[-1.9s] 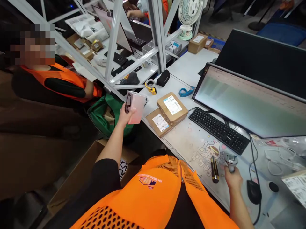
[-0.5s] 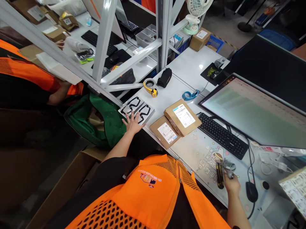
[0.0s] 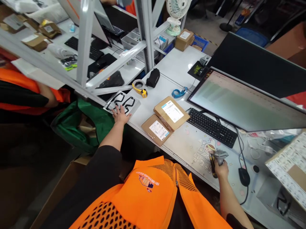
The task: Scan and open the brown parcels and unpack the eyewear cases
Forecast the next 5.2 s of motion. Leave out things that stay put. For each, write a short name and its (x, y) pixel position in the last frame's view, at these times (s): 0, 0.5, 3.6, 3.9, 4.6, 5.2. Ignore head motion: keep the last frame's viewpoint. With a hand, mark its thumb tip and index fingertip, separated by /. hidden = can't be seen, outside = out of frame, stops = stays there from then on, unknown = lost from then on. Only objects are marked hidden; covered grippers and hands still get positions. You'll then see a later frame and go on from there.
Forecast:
white eyewear box with black glasses print: (128, 106) (132, 107) (138, 111) stops
gray barcode scanner: (220, 157) (220, 158) (229, 167) stops
left hand: (134, 113)/(122, 105) (138, 115)/(132, 108) (171, 110)/(165, 113) (171, 111)/(165, 113) (170, 111)/(166, 114) (172, 113)/(163, 107)
right hand: (216, 160)/(222, 161) (216, 161)/(221, 158) (236, 171)/(241, 168) stops

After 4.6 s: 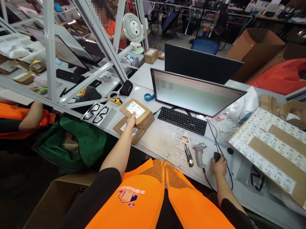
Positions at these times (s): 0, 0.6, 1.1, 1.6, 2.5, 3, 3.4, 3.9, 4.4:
gray barcode scanner: (199, 153) (199, 153) (199, 153) (199, 153) (200, 149) (190, 154) (191, 153) (193, 153) (196, 147)
brown taped parcel with white label: (136, 111) (138, 111) (150, 115) (151, 115) (166, 136) stops
left hand: (136, 112)/(135, 115) (137, 113)/(130, 110) (149, 117)/(137, 110) (149, 117)/(139, 112) (168, 143)/(162, 128) (166, 142)/(162, 127) (166, 141)/(162, 127) (166, 142)/(162, 127) (162, 144)/(163, 130)
right hand: (213, 157)/(220, 155) (214, 156)/(221, 154) (215, 157)/(222, 154) (214, 158)/(221, 156) (196, 153)/(204, 151) (187, 159)/(187, 158) unknown

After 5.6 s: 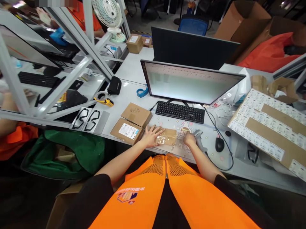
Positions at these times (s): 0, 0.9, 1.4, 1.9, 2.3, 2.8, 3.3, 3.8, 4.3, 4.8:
yellow and black utility knife: (187, 140) (180, 143) (178, 145) (182, 151) (186, 153) (180, 148) (179, 140) (154, 134) (191, 139) (182, 147)
left hand: (159, 144)/(165, 129) (158, 144)/(161, 128) (158, 144)/(161, 127) (165, 148)/(167, 142) (161, 145)/(170, 129) (160, 146)/(163, 129) (158, 142)/(154, 125) (157, 141)/(153, 128) (158, 144)/(160, 135) (155, 147)/(161, 144)
right hand: (185, 137)/(187, 132) (179, 139)/(179, 134) (177, 145)/(176, 139) (179, 144)/(180, 140) (181, 147)/(184, 142) (175, 147)/(176, 141) (178, 141)/(175, 135) (157, 136)/(156, 134) (189, 141)/(188, 139) (174, 137)/(174, 130)

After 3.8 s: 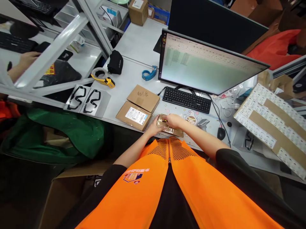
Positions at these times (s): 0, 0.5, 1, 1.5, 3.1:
brown taped parcel with white label: (170, 127) (173, 125) (170, 126) (171, 125) (172, 116)
yellow and black utility knife: (165, 120) (196, 128) (189, 134) stops
left hand: (165, 127)/(159, 114) (166, 130)/(169, 122) (164, 134)/(169, 131) (164, 133)/(168, 132) (154, 111)/(153, 115)
right hand: (166, 122)/(164, 121) (194, 130)/(193, 128) (182, 125)/(182, 118) (184, 114)/(184, 110) (186, 121)/(185, 120)

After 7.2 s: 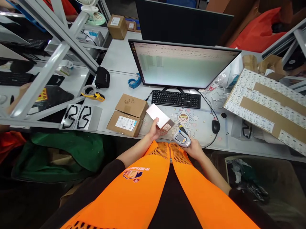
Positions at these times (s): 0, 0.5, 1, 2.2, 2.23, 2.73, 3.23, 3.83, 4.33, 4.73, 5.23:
gray barcode scanner: (183, 139) (187, 130) (196, 123) hidden hidden (196, 124) (191, 125) (186, 123) (189, 123) (191, 123) (195, 123)
white eyewear box with black glasses print: (160, 118) (156, 118) (86, 115) (100, 118) stops
brown taped parcel with white label: (124, 124) (124, 124) (124, 124) (126, 124) (126, 124) (145, 131) (152, 127) (153, 128) (152, 128) (153, 128) (154, 130)
left hand: (158, 117)/(164, 121) (153, 119)/(160, 122) (95, 122)/(77, 119) (125, 122)/(108, 118) (124, 123)/(109, 119) (139, 136)/(131, 131) (147, 128)/(140, 118) (148, 128)/(140, 119) (146, 128)/(139, 119) (146, 128)/(139, 121) (142, 127)/(141, 128)
right hand: (182, 146)/(181, 139) (185, 136)/(187, 130) (195, 127)/(198, 124) (183, 111)/(184, 106) (184, 112)/(186, 107) (199, 130)/(204, 125) (192, 132)/(194, 127) (188, 129)/(190, 126) unknown

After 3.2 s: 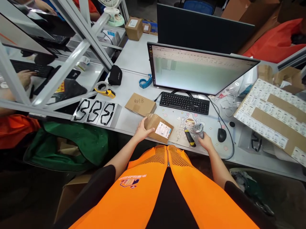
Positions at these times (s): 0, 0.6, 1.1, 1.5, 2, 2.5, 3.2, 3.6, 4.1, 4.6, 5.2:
yellow and black utility knife: (190, 138) (190, 138) (190, 138) (190, 138) (190, 137) (190, 137) (189, 130) (190, 139) (190, 147) (192, 129) (187, 140)
brown taped parcel with white label: (159, 128) (159, 129) (158, 129) (160, 129) (160, 131) (167, 131) (168, 126) (168, 127) (167, 129) (165, 133) (167, 135)
left hand: (154, 129)/(147, 117) (155, 129)/(148, 118) (153, 128)/(146, 119) (153, 129)/(146, 120) (149, 127)/(147, 128) (153, 119)/(155, 124) (158, 119)/(158, 119) (158, 119)/(158, 120) (156, 132)/(155, 134) (174, 139)/(175, 138) (159, 125)/(159, 126)

